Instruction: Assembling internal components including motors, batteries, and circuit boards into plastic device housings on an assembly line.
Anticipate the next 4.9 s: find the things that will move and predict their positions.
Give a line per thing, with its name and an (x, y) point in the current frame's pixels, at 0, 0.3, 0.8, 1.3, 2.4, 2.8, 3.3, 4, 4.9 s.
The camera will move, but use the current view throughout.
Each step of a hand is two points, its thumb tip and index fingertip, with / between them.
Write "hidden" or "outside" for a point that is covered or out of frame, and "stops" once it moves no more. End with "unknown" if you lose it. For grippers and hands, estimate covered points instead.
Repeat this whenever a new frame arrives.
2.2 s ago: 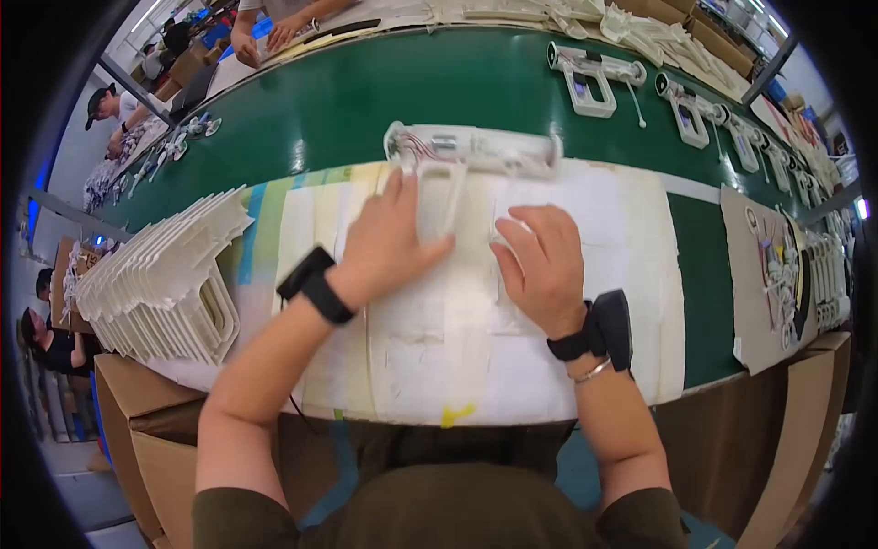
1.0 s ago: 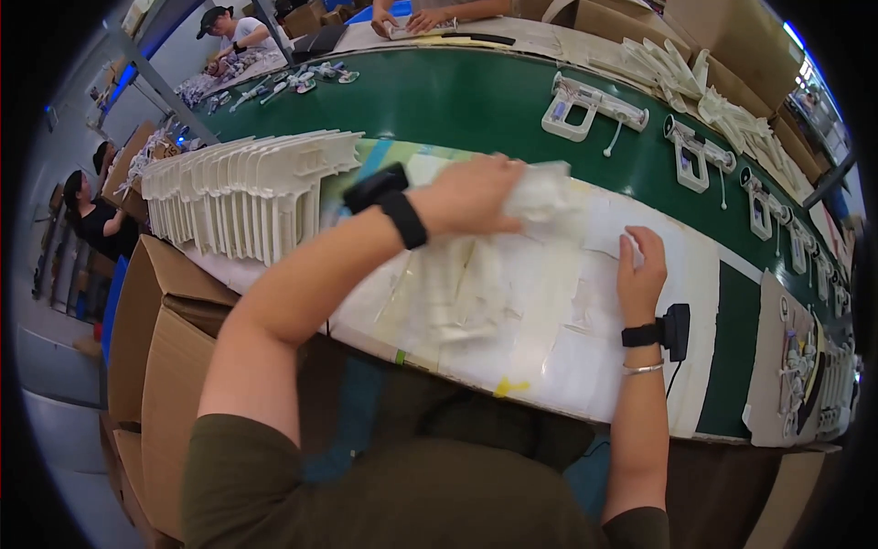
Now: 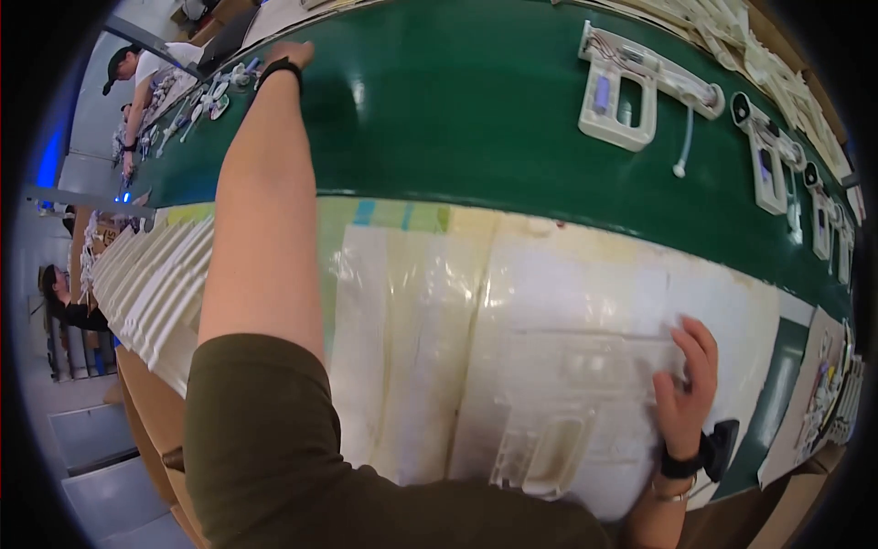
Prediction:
wired motor, battery and circuit board assembly: hidden (247, 80) (528, 100) (581, 140) outside (586, 481) (601, 485) (565, 393) (530, 344)
left hand: (311, 42)/(289, 47) (287, 63)/(273, 72) (526, 102)/(534, 67) (578, 166)/(589, 138) unknown
right hand: (652, 376)/(675, 335) (654, 377)/(677, 336) (631, 341)/(653, 311) (616, 327)/(641, 299) outside (583, 428)/(603, 400) (582, 453)/(615, 406) (556, 353)/(585, 335) (518, 338)/(543, 326)

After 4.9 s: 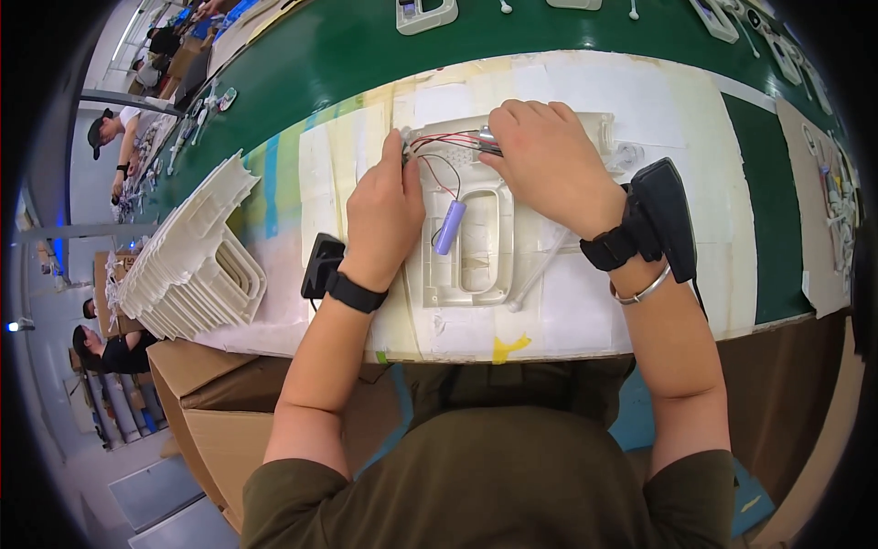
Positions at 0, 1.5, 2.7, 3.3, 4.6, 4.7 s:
white plastic gun-shaped housing shell: (473, 176) (473, 176) (473, 176) (473, 176) (462, 221) (488, 195)
wired motor, battery and circuit board assembly: (487, 139) (423, 178) (446, 182) (526, 208) (541, 167) (529, 154)
left hand: (412, 162)/(398, 132) (426, 239)/(420, 203) (382, 273)/(372, 232) (568, 172)/(543, 168) (533, 197)/(514, 165) (492, 199)/(482, 139)
right hand: (486, 156)/(502, 139) (446, 174)/(444, 171) (584, 245)/(603, 199) (567, 267)/(576, 236) (544, 173)/(572, 153) (551, 146)/(581, 139)

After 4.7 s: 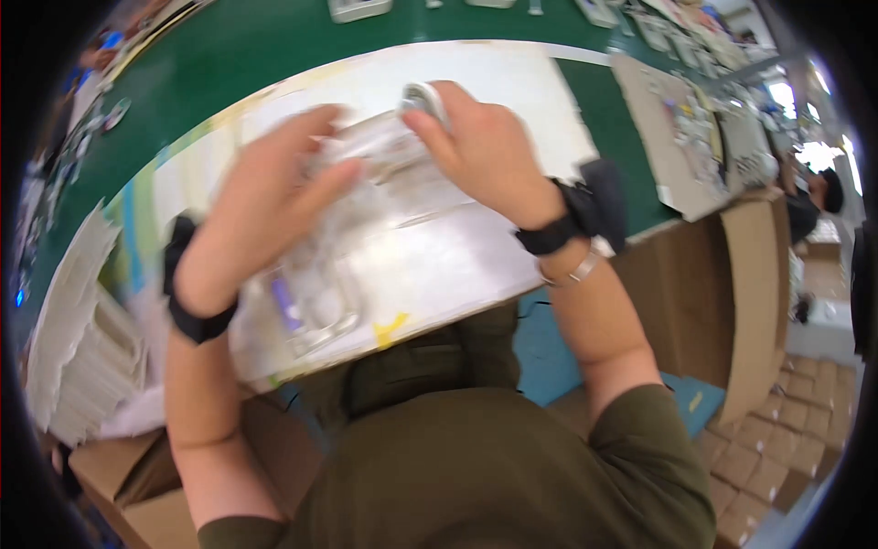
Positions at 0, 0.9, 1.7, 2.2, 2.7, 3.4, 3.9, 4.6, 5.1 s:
white plastic gun-shaped housing shell: (350, 185) (337, 205) (325, 253) (325, 253) (311, 221) (307, 223) (307, 221) (311, 229) (322, 205)
wired motor, battery and circuit board assembly: (384, 137) (333, 177) (382, 165) (371, 168) (305, 185) (297, 197) (297, 194) (308, 193) (305, 177)
left hand: (357, 180)/(341, 128) (327, 229)/(310, 168) (356, 189)/(360, 176) (343, 189)/(344, 180) (277, 227)/(272, 196) (274, 224)/(263, 171) (286, 224)/(275, 219) (304, 203)/(299, 145) (320, 223)/(304, 158)
right hand: (405, 124)/(431, 115) (419, 134)/(447, 138) (415, 154)/(404, 138) (405, 201)/(380, 181) (340, 185)/(316, 161) (357, 182)/(350, 156) (331, 198)/(315, 177) (362, 206)/(359, 193) (365, 200)/(369, 192)

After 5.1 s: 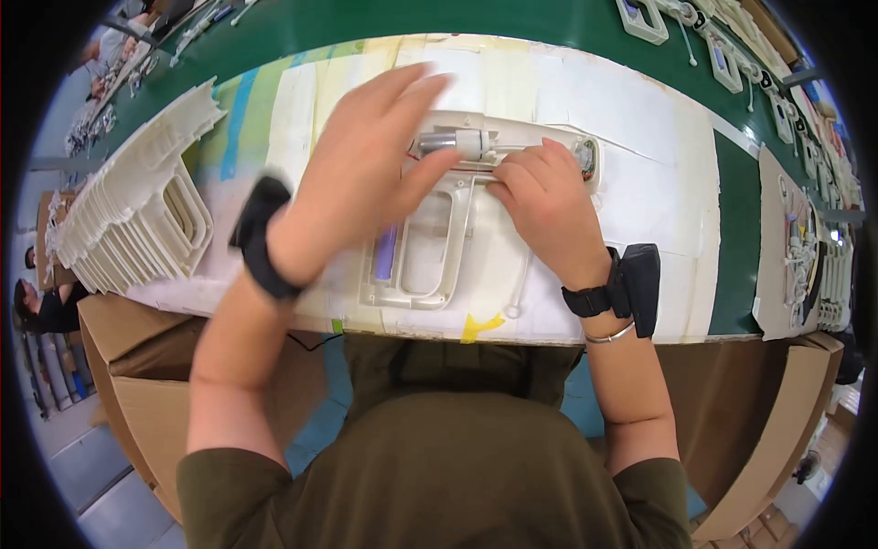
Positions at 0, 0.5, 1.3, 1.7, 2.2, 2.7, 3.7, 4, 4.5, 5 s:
white plastic gun-shaped housing shell: (453, 178) (493, 4) outside stops
wired motor, battery and circuit board assembly: (446, 143) outside outside stops
white plastic gun-shaped housing shell: hidden (188, 131) (177, 165) (427, 181) (445, 163) (441, 158) (396, 210) stops
wired motor, battery and circuit board assembly: hidden outside outside outside outside outside (92, 69) hidden (709, 458) (704, 240)
left hand: (439, 194)/(448, 121) (454, 88)/(428, 30) (192, 123)/(187, 105) (479, 191)/(508, 131) outside outside unknown
right hand: (493, 189)/(502, 184) (518, 200)/(525, 184) (489, 203)/(492, 192) (532, 169)/(544, 150) (496, 201)/(504, 176) (489, 204)/(495, 183) (471, 179)/(477, 163) (676, 302)/(685, 110) (671, 184)/(645, 136) (548, 166)/(559, 162)

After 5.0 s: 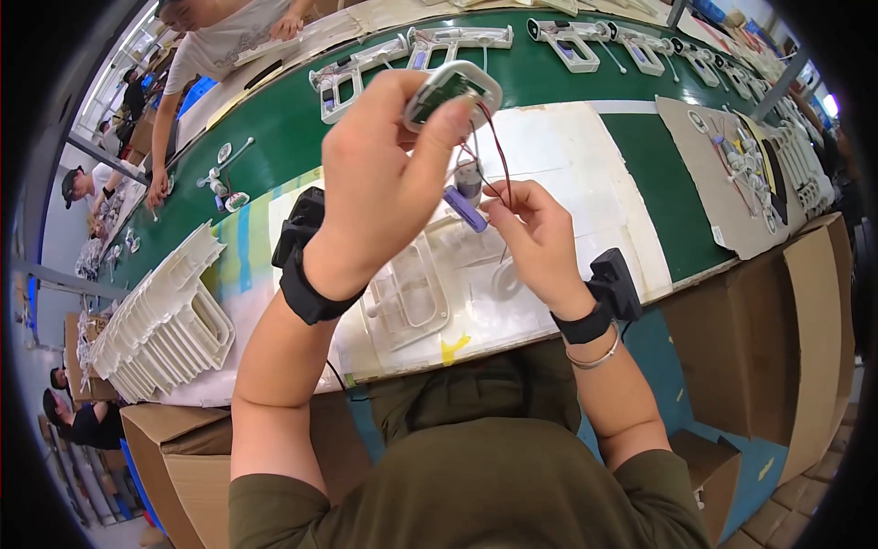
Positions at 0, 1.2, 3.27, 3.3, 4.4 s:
wired motor, battery and circuit board assembly: (469, 176) (458, 185) (399, 217) (400, 215) (340, 237)
left hand: (463, 107)/(445, 96) (295, 149)/(329, 142) (344, 252)/(330, 223) (345, 250)/(331, 222) (338, 274)/(336, 258)
right hand: (492, 204)/(499, 199) (519, 226)/(499, 176) (413, 236)/(415, 213) (412, 233)/(416, 212) (376, 240)/(371, 239)

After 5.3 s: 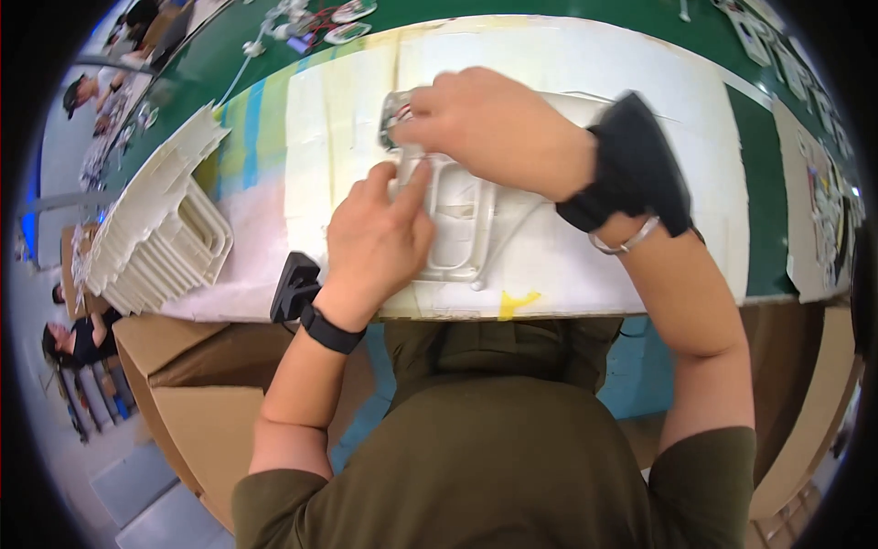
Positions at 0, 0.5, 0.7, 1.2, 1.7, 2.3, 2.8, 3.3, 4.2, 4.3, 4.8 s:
white plastic gun-shaped housing shell: (466, 176) (466, 176) (466, 176) (466, 176) (466, 176) (466, 176) (466, 176) (477, 167) (467, 213) stops
wired motor, battery and circuit board assembly: (412, 135) (566, 181) (551, 147) (584, 127) (507, 112) (574, 147) (486, 146) (481, 164) (516, 141) (554, 135) (548, 158)
left hand: (413, 214)/(425, 168) (577, 148)/(587, 121) (605, 59)/(596, 28) (583, 151)/(593, 135) (573, 60)/(568, 64) (558, 147)/(567, 136) (510, 96)/(512, 49) (452, 187)/(448, 107) (483, 147)/(498, 111) (541, 175)/(550, 155) (527, 151)/(538, 147)
right hand: (435, 144)/(430, 134) (560, 242)/(587, 201) (610, 221)/(621, 196) (629, 151)/(628, 128) (588, 245)/(581, 217) (622, 115)/(609, 124) (604, 109)/(622, 115) (582, 123)/(617, 143) (586, 150)/(577, 121) (592, 139)/(584, 116) (591, 166)/(573, 144)

